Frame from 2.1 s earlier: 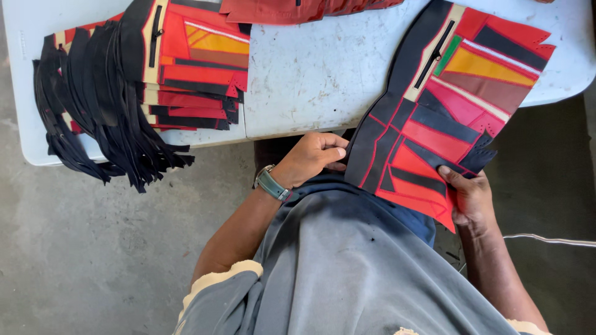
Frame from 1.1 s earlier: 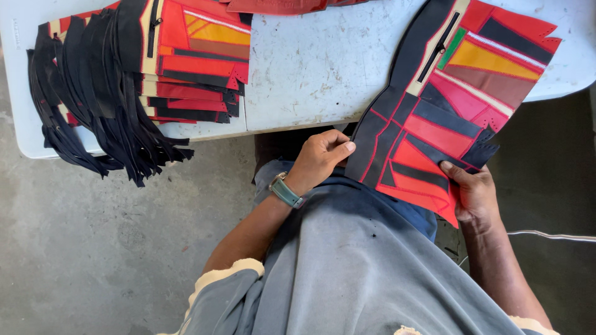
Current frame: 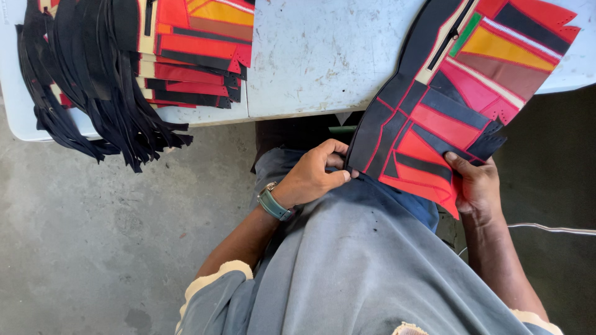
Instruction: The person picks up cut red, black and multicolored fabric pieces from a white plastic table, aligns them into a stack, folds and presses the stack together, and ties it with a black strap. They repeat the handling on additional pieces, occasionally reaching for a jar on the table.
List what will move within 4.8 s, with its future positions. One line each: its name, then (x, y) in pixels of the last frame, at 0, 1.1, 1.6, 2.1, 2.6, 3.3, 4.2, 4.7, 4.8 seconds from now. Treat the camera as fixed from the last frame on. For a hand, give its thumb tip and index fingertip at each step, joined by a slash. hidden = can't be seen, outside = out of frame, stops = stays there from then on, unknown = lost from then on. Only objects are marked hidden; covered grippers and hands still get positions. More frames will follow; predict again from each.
red and black patchwork fabric panel: (452, 98) (447, 104) (442, 105) (439, 107) (448, 87) (399, 157) (431, 170) (429, 166) (422, 170)
left hand: (347, 173)/(351, 157) (348, 152)/(336, 164) (353, 129)/(349, 137) (364, 99)/(356, 108) (423, 49)/(395, 54) (405, 131)/(408, 121) (414, 127)/(410, 117) (421, 102)/(402, 88) (413, 107)/(396, 93)
right hand: (450, 154)/(456, 135) (442, 156)/(444, 139) (439, 158)/(442, 140) (438, 159)/(438, 141) (458, 166)/(462, 180) (439, 124)/(422, 111) (429, 136)/(426, 123) (458, 128)/(465, 115) (455, 127)/(463, 112)

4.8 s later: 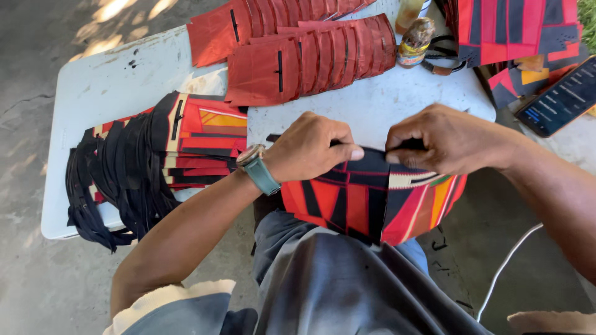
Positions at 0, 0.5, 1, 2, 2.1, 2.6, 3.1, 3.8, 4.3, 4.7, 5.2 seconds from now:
red and black patchwork fabric panel: (377, 197) (381, 188) (354, 177) (359, 180) (360, 180) (353, 160) (356, 160) (360, 164) (359, 171) stops
left hand: (357, 155)/(346, 149) (301, 149)/(292, 147) (303, 152)/(297, 143) (350, 146)/(353, 141) (349, 142)/(349, 140) (328, 149)/(329, 140) unknown
right hand: (388, 163)/(392, 154) (396, 156)/(394, 150) (358, 140)/(349, 132) (366, 146)/(361, 146) (364, 144)/(361, 142) (386, 136)/(393, 106) (378, 156)/(384, 122) (369, 133)/(364, 105) (364, 138)/(359, 134) (357, 146)/(357, 143) (361, 147)/(363, 145)

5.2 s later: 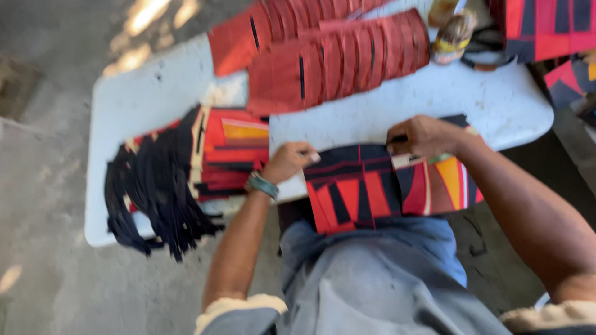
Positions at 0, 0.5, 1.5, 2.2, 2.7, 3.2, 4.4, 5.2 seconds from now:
red and black patchwork fabric panel: (389, 181) (388, 179) (391, 184) (388, 174) (381, 167) (379, 166) (380, 166) (381, 180)
left hand: (321, 157)/(318, 154) (310, 161)/(304, 162) (362, 149)/(356, 149) (302, 162)/(293, 169) (289, 143)/(287, 139) (302, 172)/(298, 166) (341, 149)/(337, 135) (363, 157)/(368, 146)
right hand: (390, 154)/(391, 151) (384, 151)/(387, 146) (392, 153)/(391, 150) (386, 142)/(387, 138) (434, 128)/(439, 97) (490, 142)/(512, 123) (447, 144)/(460, 116) (398, 149)/(398, 135)

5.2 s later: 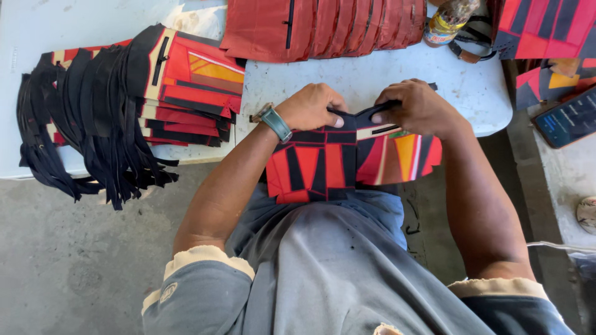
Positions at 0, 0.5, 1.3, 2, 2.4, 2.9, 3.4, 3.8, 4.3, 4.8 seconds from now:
red and black patchwork fabric panel: (352, 152) (357, 150) (361, 156) (347, 154) (343, 143) (343, 158) (339, 144) (346, 143) stops
small glass glue jar with yellow label: (441, 32) (441, 32) (441, 32) (441, 32) (441, 32) (441, 32) (441, 32) (455, 28) (460, 85) (467, 81)
brown glue-crusted jar lid: (456, 11) (456, 11) (456, 11) (456, 11) (456, 11) (456, 11) (456, 11) (463, 11) (469, 69) outside
left hand: (340, 125)/(346, 115) (340, 126)/(346, 116) (348, 127)/(355, 119) (354, 128)/(346, 127) (343, 119)/(329, 117) (359, 124)/(341, 113) (387, 110)/(379, 91) (451, 30)/outside (457, 82)/(471, 58) (473, 3)/outside
right hand: (375, 123)/(377, 108) (381, 121)/(379, 111) (381, 125)/(379, 119) (374, 118)/(368, 93) (417, 81)/(424, 51) (387, 109)/(391, 84) (429, 76)/(465, 51) (422, 42)/outside (433, 97)/(496, 51) (433, 98)/(481, 57)

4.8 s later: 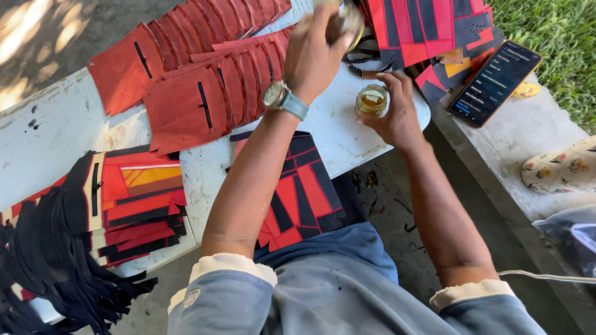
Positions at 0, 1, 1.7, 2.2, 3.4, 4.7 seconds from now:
brown glue-crusted jar lid: (343, 22) (325, 103) (325, 103) (325, 103) (325, 103) (397, 85)
left hand: (347, 38)/(335, 18) (304, 146)/(298, 138) (292, 155)/(287, 147) (289, 158)/(282, 150) (285, 148)/(278, 141) (378, 124)/(374, 80)
right hand: (358, 119)/(378, 74) (380, 142)/(378, 104) (322, 182)/(306, 147) (320, 175)/(307, 142) (325, 119)/(328, 82) (389, 98)/(399, 69)

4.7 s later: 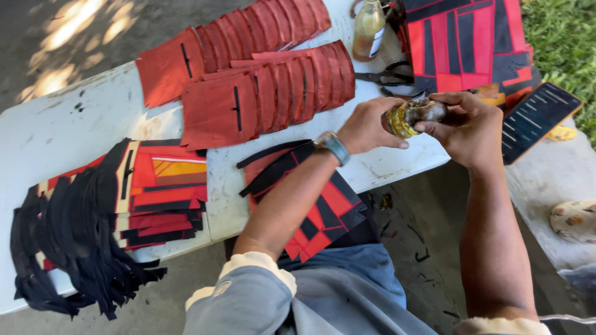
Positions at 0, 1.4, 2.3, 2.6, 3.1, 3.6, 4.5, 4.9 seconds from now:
red and black patchwork fabric panel: (312, 205) (310, 194) (322, 206) (296, 191) (272, 187) (266, 187) (274, 186) (157, 152)
brown glue-crusted jar lid: (428, 113) (412, 105) (412, 105) (412, 105) (412, 105) (412, 105) hidden hidden
left hand: (404, 148)/(405, 105) (298, 174)/(284, 152) (282, 204)/(293, 183) (241, 198)/(261, 165) (235, 190)/(240, 173) (234, 178)/(238, 166) (238, 241)/(234, 233) (118, 224)/(99, 210)
right hand: (418, 124)/(432, 97) (368, 181)/(399, 132) (355, 190)/(337, 157) (367, 163)/(383, 127) (344, 156)/(376, 118) (342, 167)/(374, 127) (343, 165)/(364, 122) (300, 104)/(322, 49)

